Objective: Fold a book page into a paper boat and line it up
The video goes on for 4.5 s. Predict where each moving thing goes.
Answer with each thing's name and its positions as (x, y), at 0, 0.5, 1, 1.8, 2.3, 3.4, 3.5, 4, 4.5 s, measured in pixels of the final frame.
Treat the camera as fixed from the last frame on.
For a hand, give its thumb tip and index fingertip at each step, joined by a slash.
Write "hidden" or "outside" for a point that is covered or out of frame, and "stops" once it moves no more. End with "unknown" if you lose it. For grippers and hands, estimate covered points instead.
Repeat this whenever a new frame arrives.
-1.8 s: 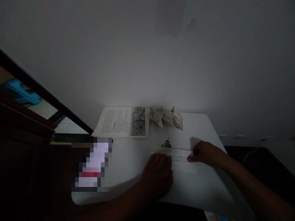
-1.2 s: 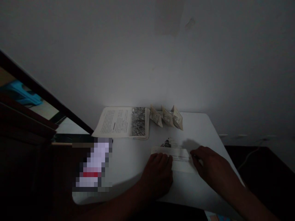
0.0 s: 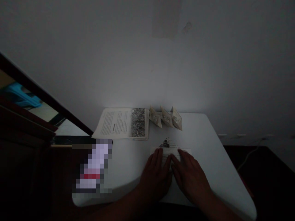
left hand: (169, 172)/(171, 157) (171, 173)/(169, 153) (168, 163)/(169, 148) (169, 156)/(170, 144) (169, 154)/(169, 142) (169, 153)/(167, 138) (170, 153)/(168, 138) (173, 153)/(168, 138) (176, 153)/(171, 138)
right hand: (175, 168)/(172, 156) (174, 164)/(171, 152) (173, 160)/(170, 148) (173, 154)/(168, 143) (172, 151)/(169, 141) (178, 161)/(176, 149) (179, 162)/(178, 150) (185, 169)/(183, 156) (181, 172)/(179, 158)

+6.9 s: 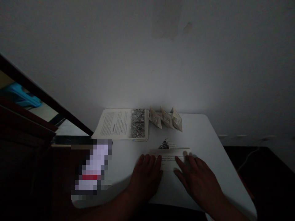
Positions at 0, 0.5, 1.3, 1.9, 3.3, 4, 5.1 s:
folded printed book page: (169, 158) (170, 156) (171, 153) (171, 154) (175, 153) (174, 160) (180, 156)
left hand: (160, 170)/(161, 158) (170, 172)/(169, 158) (173, 170)/(172, 151) (169, 156)/(171, 141) (170, 157)/(173, 147) (163, 148)/(166, 147) (159, 151)/(165, 140)
right hand: (178, 172)/(176, 158) (176, 172)/(172, 158) (178, 165)/(171, 152) (177, 156)/(169, 143) (183, 140)/(176, 137) (178, 144)/(173, 138) (182, 138)/(180, 136)

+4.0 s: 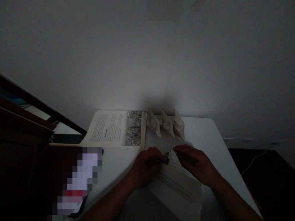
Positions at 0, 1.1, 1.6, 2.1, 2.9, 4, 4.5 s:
folded printed book page: (175, 182) (182, 176) (180, 173) (175, 169) stops
left hand: (162, 166)/(165, 165) (156, 167)/(164, 155) (157, 169)/(162, 161) (166, 185)/(173, 173) (170, 191)/(173, 165) (170, 186)/(175, 159) (170, 187)/(172, 165)
right hand: (180, 160)/(174, 151) (185, 152)/(183, 148) (182, 151)/(179, 149) (180, 153)/(174, 147) (176, 188)/(169, 155) (176, 184)/(170, 154) (190, 185)/(178, 166)

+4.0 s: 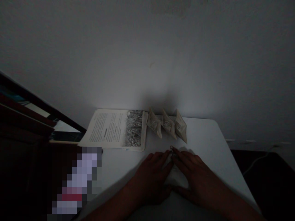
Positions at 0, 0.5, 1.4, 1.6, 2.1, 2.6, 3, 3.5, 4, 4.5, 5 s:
folded printed book page: (174, 173) (175, 173) (172, 176) (173, 176) (173, 175) (170, 173) (168, 170) (168, 169) (167, 168) stops
left hand: (171, 189)/(176, 162) (171, 190)/(173, 168) (155, 191)/(161, 180) (157, 192)/(161, 180) (167, 200)/(170, 174) (161, 188)/(164, 182) (162, 183)/(161, 183) (162, 180)/(159, 182) (162, 178)/(157, 178) (159, 179)/(153, 177) (154, 175)/(144, 175)
right hand: (177, 187)/(171, 156) (191, 188)/(179, 168) (206, 196)/(188, 178) (210, 202)/(192, 186) (190, 191)/(180, 183) (182, 187)/(176, 185) (177, 185)/(177, 189) (176, 181)/(176, 185) (174, 177)/(178, 180) stops

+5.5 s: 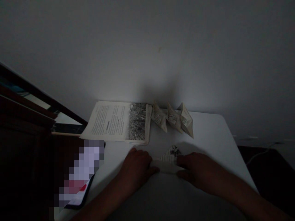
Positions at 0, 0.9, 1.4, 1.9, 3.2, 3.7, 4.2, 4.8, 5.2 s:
folded printed book page: (170, 162) (164, 161) (164, 161) (164, 160) (170, 162) (171, 162) (171, 162) (175, 163) (177, 163)
left hand: (157, 170)/(149, 168) (156, 165)/(148, 168) (156, 166)/(149, 169) (156, 166)/(149, 167) (155, 168)/(146, 169) (155, 168)/(147, 169) (155, 167)/(147, 169) (170, 175)/(171, 162) (177, 174)/(173, 161)
right hand: (181, 174)/(180, 172) (170, 168)/(175, 169) (168, 168)/(175, 168) (164, 168)/(172, 166) (185, 172)/(191, 175) (186, 170)/(194, 175) (186, 169)/(189, 170) stops

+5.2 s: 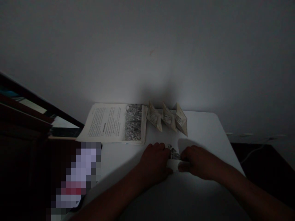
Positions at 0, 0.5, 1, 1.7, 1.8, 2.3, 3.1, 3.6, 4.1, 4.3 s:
left hand: (172, 172)/(168, 159) (172, 173)/(169, 159) (184, 168)/(171, 156) (168, 169)/(162, 159) (164, 168)/(158, 158) (163, 169)/(158, 160) (163, 169)/(158, 159) (163, 169)/(158, 159) (163, 169)/(158, 160) (160, 169)/(155, 160)
right hand: (181, 167)/(185, 167) (180, 167)/(186, 169) (182, 166)/(187, 169) (181, 168)/(185, 167) (181, 168)/(185, 168) (175, 172)/(180, 168) (184, 171)/(189, 169) (196, 172)/(199, 171) (178, 174)/(180, 178) (176, 170)/(180, 175)

